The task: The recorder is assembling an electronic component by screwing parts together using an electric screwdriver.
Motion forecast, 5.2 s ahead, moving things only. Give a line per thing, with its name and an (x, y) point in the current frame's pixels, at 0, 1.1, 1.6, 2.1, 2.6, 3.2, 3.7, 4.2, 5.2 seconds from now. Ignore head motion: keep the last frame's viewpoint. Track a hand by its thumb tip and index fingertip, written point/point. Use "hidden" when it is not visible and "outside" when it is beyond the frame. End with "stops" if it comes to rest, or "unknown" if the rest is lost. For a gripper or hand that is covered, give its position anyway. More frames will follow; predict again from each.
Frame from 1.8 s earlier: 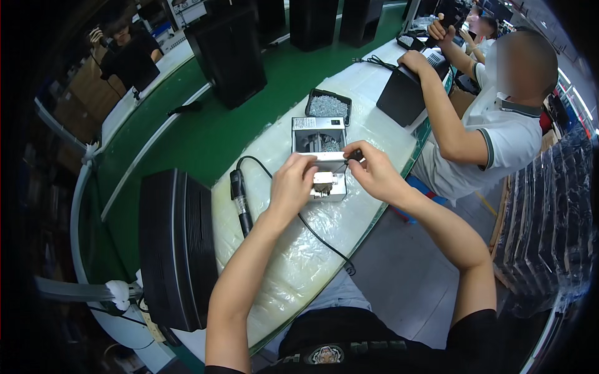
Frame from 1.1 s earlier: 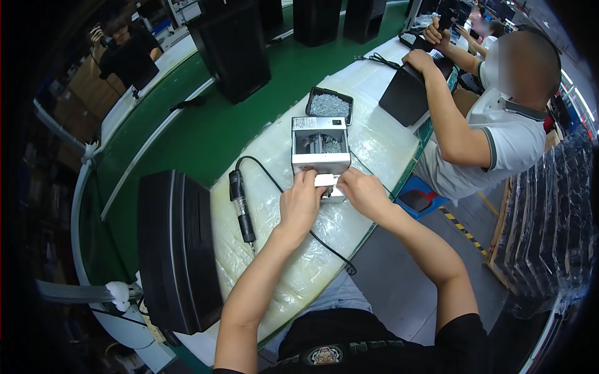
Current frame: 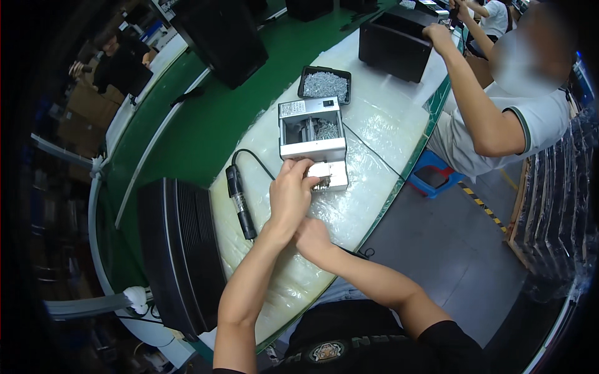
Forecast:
small metal guide bracket: (320, 179) (320, 213) (318, 225) (317, 238) (314, 242) (321, 243) (363, 231) (352, 237) (307, 251)
black-handled manual screwdriver: hidden (345, 231) (346, 236) (346, 239) (343, 243) (342, 249) hidden hidden hidden
left hand: (313, 178)/(310, 165) (314, 221)/(310, 209) (311, 240)/(309, 232) (314, 250)/(310, 249) (312, 255)/(313, 259) (313, 259)/(313, 262) (354, 256)/(358, 250) (346, 252)/(345, 246) (308, 268)/(299, 262)
right hand: (294, 229)/(291, 223) (325, 225)/(334, 209) (324, 237)/(332, 216) (327, 241)/(326, 221) (325, 244)/(325, 228) (351, 247)/(334, 237) (383, 242)/(367, 228) (412, 239)/(417, 243) (333, 189)/(324, 170)

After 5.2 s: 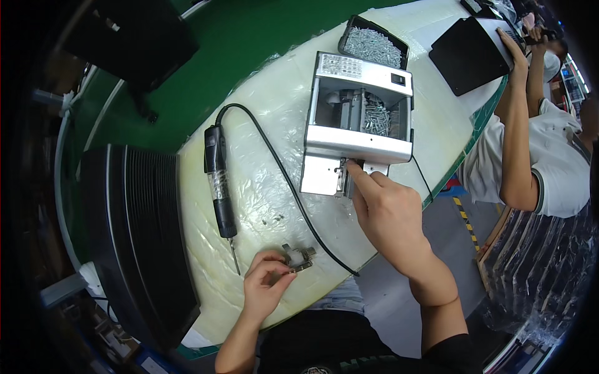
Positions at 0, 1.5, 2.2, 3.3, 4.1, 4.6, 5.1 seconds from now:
small metal guide bracket: (299, 258) (300, 258) (300, 256) (274, 260) stops
black-handled manual screwdriver: hidden hidden hidden (395, 183) (389, 166) (368, 163) (364, 157)
left hand: (294, 276)/(286, 270) (296, 277)/(287, 270) (296, 276)/(287, 269) (340, 218)/(340, 202) (341, 202)/(348, 184) (342, 202)/(345, 182) (342, 193)/(344, 182)
right hand: (358, 196)/(353, 166) (350, 188)/(351, 167) (362, 189)/(361, 175) (367, 182)/(389, 178) (358, 156)/(383, 152) (345, 166)/(363, 154) (345, 159)/(361, 154)

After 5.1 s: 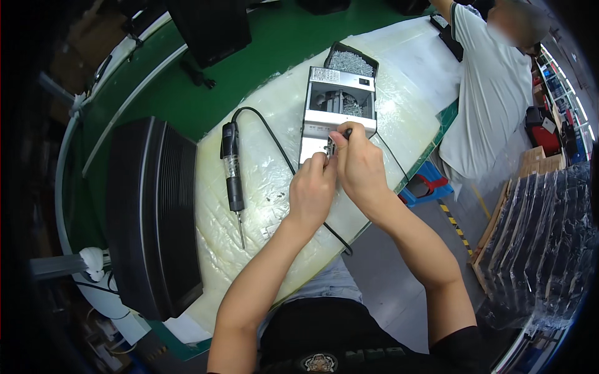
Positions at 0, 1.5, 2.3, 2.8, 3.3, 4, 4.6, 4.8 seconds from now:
black-handled manual screwdriver: (344, 137) (352, 141) (373, 156) (375, 173) (373, 165) (341, 142) (345, 141) (347, 140)
left hand: (332, 173)/(332, 163) (330, 176)/(336, 165) (327, 178)/(329, 169) (327, 176)/(329, 170) (289, 175)/(290, 175) (325, 189)/(333, 186) (328, 173)/(339, 168) (328, 175)/(341, 172)
right hand: (331, 139)/(342, 135) (341, 139)/(344, 140) (360, 154)/(361, 150) (361, 170)/(362, 165) (360, 162)/(366, 156) (334, 146)/(342, 143) (334, 144)/(344, 140) (338, 143)/(344, 140)

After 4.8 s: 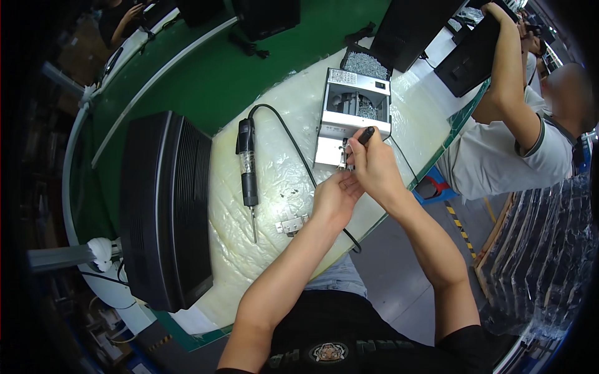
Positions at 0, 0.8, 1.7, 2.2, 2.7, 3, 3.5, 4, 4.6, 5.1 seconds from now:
black-handled manual screwdriver: (361, 140) (360, 143) (352, 136) (355, 134) (361, 141) (370, 188) (354, 202) (368, 144) (357, 145) (353, 138)
left hand: (341, 173)/(353, 170) (327, 172)/(348, 180) (336, 161)/(349, 179) (345, 159)/(356, 159) (330, 159)/(347, 177) (329, 162)/(345, 177) (329, 179)/(324, 179) (336, 180)/(333, 175) (337, 177)/(334, 158) (333, 175)/(333, 155)
right hand: (353, 142)/(358, 140) (352, 145)/(358, 144) (343, 138)/(353, 142) (338, 146)/(355, 139) (351, 144)/(360, 145) (355, 181)/(361, 173) (344, 200)/(352, 189) (358, 149)/(365, 141) (349, 151)/(361, 149) (345, 139)/(349, 151)

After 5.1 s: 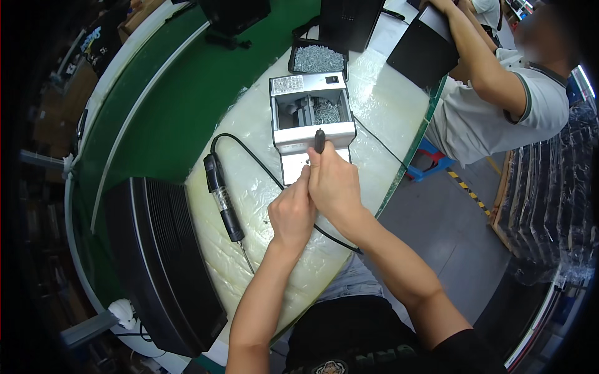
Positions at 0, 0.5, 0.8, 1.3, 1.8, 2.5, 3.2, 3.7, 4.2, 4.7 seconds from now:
black-handled manual screwdriver: (319, 145) (321, 142) (324, 138) (369, 170) (331, 225) (323, 222) (321, 199) (322, 200) (321, 204) (319, 208)
right hand: (310, 150)/(320, 160) (311, 147)/(318, 156) (312, 145)/(319, 154) (360, 164)/(358, 157) (323, 222)/(324, 215) (317, 212)/(316, 198) (319, 210)/(317, 198) (318, 207)/(311, 201) (317, 212)/(313, 202) (314, 215)/(312, 203)

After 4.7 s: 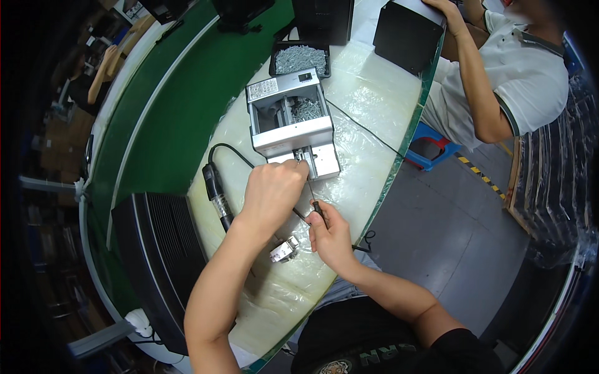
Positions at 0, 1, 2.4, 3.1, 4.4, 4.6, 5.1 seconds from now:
black-handled manual screwdriver: (316, 207) (327, 223) (408, 258) hidden (374, 200) (373, 205) (383, 191)
left hand: (296, 179)/(297, 173) (305, 172)/(300, 166) (321, 241)/(326, 235) (330, 264)/(338, 258) (286, 215)/(293, 214) (260, 215)/(265, 206) (263, 118)/(272, 98)
right hand: (312, 214)/(310, 203) (323, 231)/(324, 218) (406, 252)/(410, 252) (419, 255)/(419, 254) (372, 212)/(365, 200) (372, 225)/(373, 190) (388, 208)/(391, 180)

